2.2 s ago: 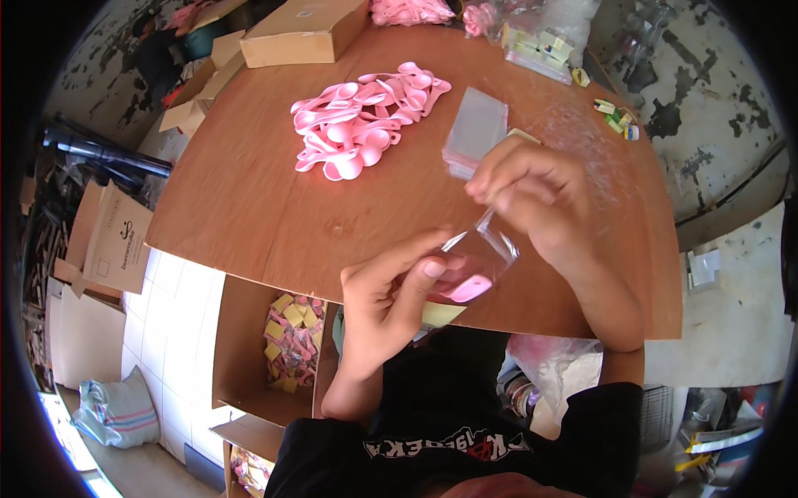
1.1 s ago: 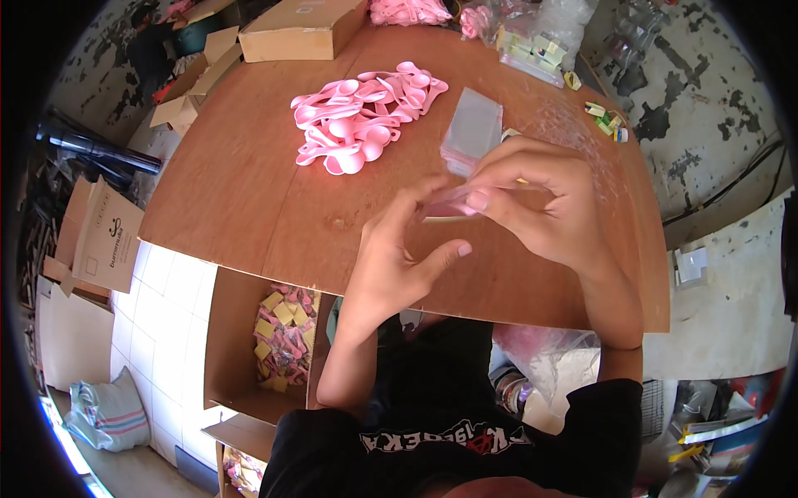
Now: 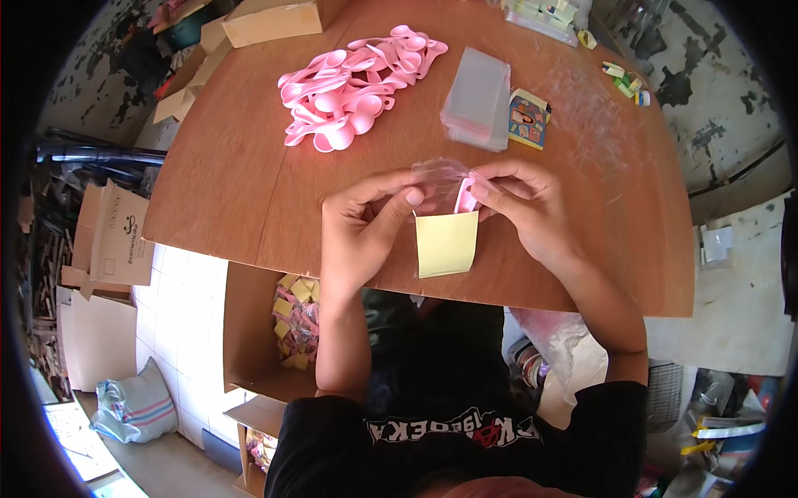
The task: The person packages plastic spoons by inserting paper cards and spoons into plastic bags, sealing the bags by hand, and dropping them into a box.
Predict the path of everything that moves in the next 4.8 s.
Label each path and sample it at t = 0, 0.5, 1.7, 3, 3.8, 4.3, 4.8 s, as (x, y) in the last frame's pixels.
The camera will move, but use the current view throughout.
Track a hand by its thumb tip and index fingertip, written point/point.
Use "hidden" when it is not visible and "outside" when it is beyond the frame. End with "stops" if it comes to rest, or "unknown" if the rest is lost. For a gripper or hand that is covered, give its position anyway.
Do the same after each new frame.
clear bag packed with pink spoon and yellow card: (446, 229) (442, 243) (372, 347) hidden hidden hidden hidden
clear plastic bag: hidden hidden hidden (480, 93) (435, 165) (413, 220) (407, 215)
yellow-backed printed paper card: (527, 118) (527, 118) (527, 118) (527, 118) (527, 118) (530, 116) (485, 155)
left hand: (416, 192)/(421, 173) (401, 208)/(422, 195) (361, 341)/(373, 311) (456, 308)/(472, 270) (435, 214)/(430, 181) (399, 222)/(388, 200) (392, 214)/(367, 176)
right hand: (481, 186)/(470, 174) (484, 202)/(472, 200) (469, 207)/(465, 177) (490, 139)/(499, 134) (473, 203)/(477, 199) (533, 141)/(533, 124) (558, 127)/(557, 116)

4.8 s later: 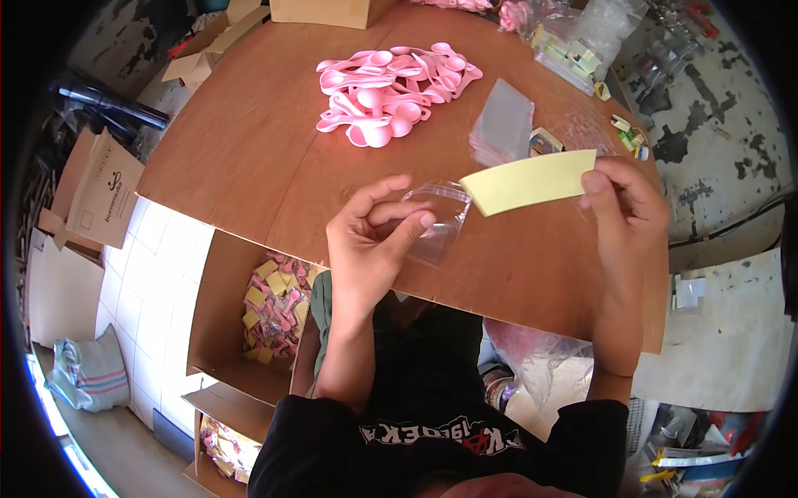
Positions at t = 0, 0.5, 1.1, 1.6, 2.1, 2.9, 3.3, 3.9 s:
clear plastic bag: (436, 222) (431, 242) (460, 240) (451, 252) (445, 240) (434, 220) (422, 218) (395, 218)
yellow-backed printed paper card: (529, 181) (472, 196) (497, 175) (471, 240) (449, 241) (416, 243) (395, 245) (379, 251)
left hand: (425, 218)/(405, 177) (444, 231)/(429, 187) (451, 237)/(426, 177) (457, 246)/(435, 188) (468, 251)/(460, 203) (440, 250)/(429, 209) (427, 247)/(412, 206) (419, 241)/(395, 196)
right hand: (587, 170)/(587, 160) (512, 176)/(512, 166) (554, 157)/(557, 144) (498, 217)/(493, 200) (483, 268)/(470, 245) (476, 96)/(465, 89) (481, 84)/(472, 83) (480, 198)/(480, 187)

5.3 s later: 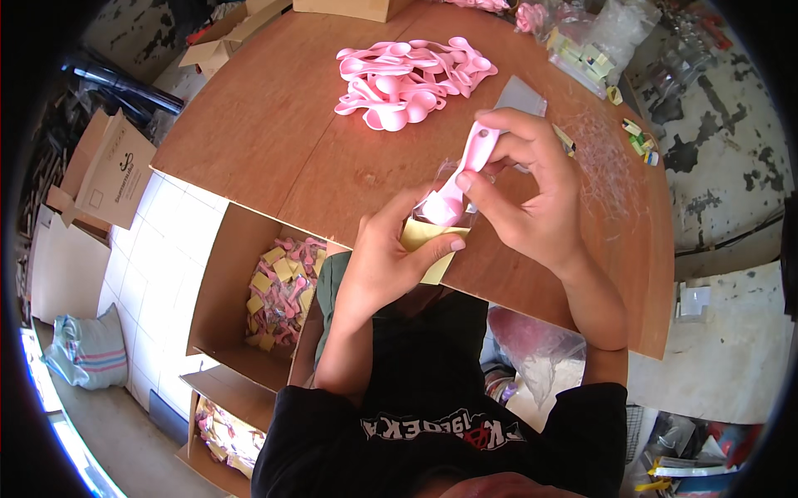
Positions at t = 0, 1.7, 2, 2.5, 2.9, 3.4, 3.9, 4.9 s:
clear plastic bag: (433, 232) (439, 240) (453, 242) (463, 242) (457, 239) (465, 252) (475, 252) (486, 257)
yellow-backed printed paper card: (431, 247) (436, 291) (436, 292) (436, 293) (436, 294) (442, 306) (446, 308) (456, 314)
pink plastic spoon: (461, 177) (457, 241) (460, 249) (462, 249) (454, 242) (472, 248) (477, 252) (489, 256)
left hand: (462, 242)/(443, 194) (471, 256)/(459, 188) (465, 269)/(462, 207) (468, 271)/(476, 213) (464, 268)/(459, 198) (481, 269)/(476, 193) (483, 274)/(480, 198) (494, 279)/(496, 209)
right hand: (469, 170)/(486, 111) (464, 202)/(465, 188) (484, 209)/(483, 202) (503, 201)/(505, 199) (632, 164)/(627, 160) (499, 209)/(507, 193) (509, 204)/(512, 200) (519, 216)/(525, 209)

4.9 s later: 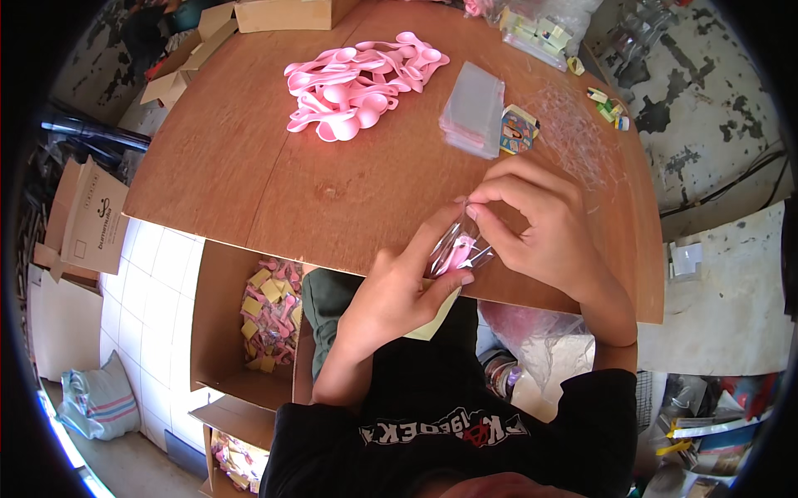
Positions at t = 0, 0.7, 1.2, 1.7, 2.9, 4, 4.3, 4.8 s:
clear plastic bag: (454, 255) (450, 256) (435, 243) (486, 206) (450, 204) (455, 213) (449, 219) (449, 224)
yellow-backed printed paper card: (433, 317) (432, 315) (437, 288) hidden (450, 230) (451, 237) (446, 240) (445, 241)
pink plastic spoon: (458, 254) (448, 255) (429, 245) (486, 202) (443, 194) stops
left hand: (467, 276)/(457, 204) (461, 284)/(445, 208) (454, 264)/(423, 186) (495, 249)/(434, 138) (437, 192)/(435, 159) (431, 178)/(436, 164) (420, 183)/(430, 168) (409, 190)/(432, 184)
right hand: (481, 208)/(486, 200) (564, 159)/(562, 158) (592, 128)/(598, 116) (514, 174)/(513, 162) (482, 194)/(472, 183) (487, 191)/(476, 174) (484, 198)/(471, 187) (487, 203)/(471, 200)

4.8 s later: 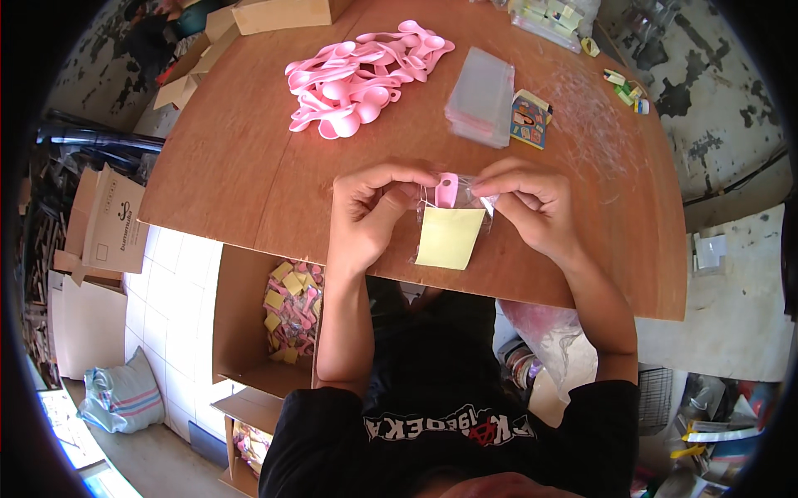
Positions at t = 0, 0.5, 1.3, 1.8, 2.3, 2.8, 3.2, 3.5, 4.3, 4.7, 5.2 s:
clear plastic bag: hidden hidden (480, 92) (480, 92) (480, 92) (480, 92) (479, 93) (455, 172) (390, 186) (421, 221) (419, 226)
yellow-backed printed paper card: (530, 118) (530, 118) (530, 118) (530, 118) (530, 118) (530, 118) (530, 118) (530, 118) (535, 110) (454, 119) (439, 148)
left hand: (409, 186)/(432, 179) (433, 204)/(423, 164) (319, 327)/(319, 299) (422, 397)/(434, 386) outside outside/(436, 495) (494, 371)/(425, 333) (445, 212)/(448, 167) (382, 177)/(375, 152) (407, 194)/(394, 158) (413, 196)/(396, 157)
right hand: (494, 196)/(475, 193) (472, 211)/(471, 189) (477, 168)/(472, 155) (483, 133)/(484, 131) (484, 124)/(487, 119) (482, 128)/(485, 123) (488, 117)/(491, 111) (480, 189)/(481, 184) (555, 127)/(556, 115) (526, 99)/(522, 88) (492, 118)/(488, 110)

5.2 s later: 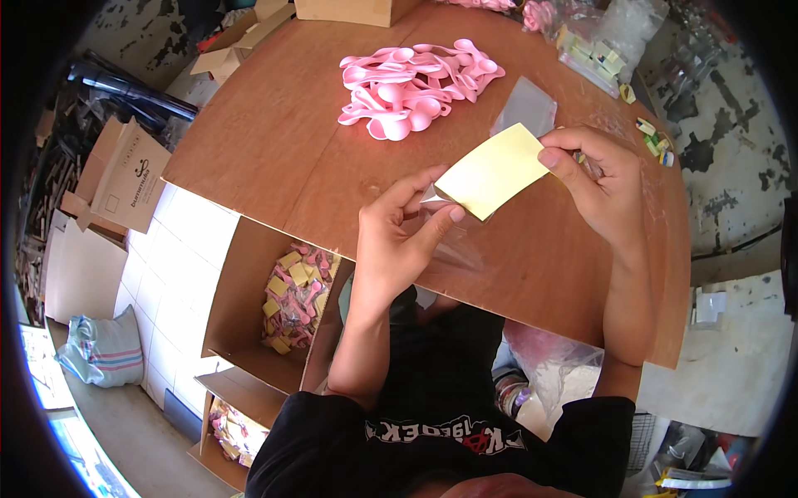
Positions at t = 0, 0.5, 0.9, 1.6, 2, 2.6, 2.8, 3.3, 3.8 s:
clear plastic bag: (449, 239) (450, 243) (461, 250) (494, 225) (446, 197) (433, 200) (427, 197) (436, 200) (456, 217)
yellow-backed printed paper card: (494, 171) (501, 163) (485, 215) (444, 231) (424, 239) (406, 236) (402, 236) (416, 244) (438, 262)
pink plastic spoon: hidden hidden hidden hidden hidden (479, 54) (479, 40) (501, 89) (495, 180)
left hand: (457, 209)/(447, 170) (467, 221)/(446, 166) (478, 235)/(466, 182) (498, 256)/(489, 200) (448, 227)/(435, 184) (427, 219)/(411, 180) (423, 216)/(407, 178) (435, 220)/(423, 193) (464, 247)/(451, 198)
right hand: (545, 153)/(542, 144) (551, 151)/(550, 138) (529, 188)/(525, 173) (499, 260)/(484, 247) (490, 114)/(483, 116) (487, 60)/(494, 54) (486, 49)/(492, 45) (547, 86)/(542, 65) (530, 160)/(526, 123)

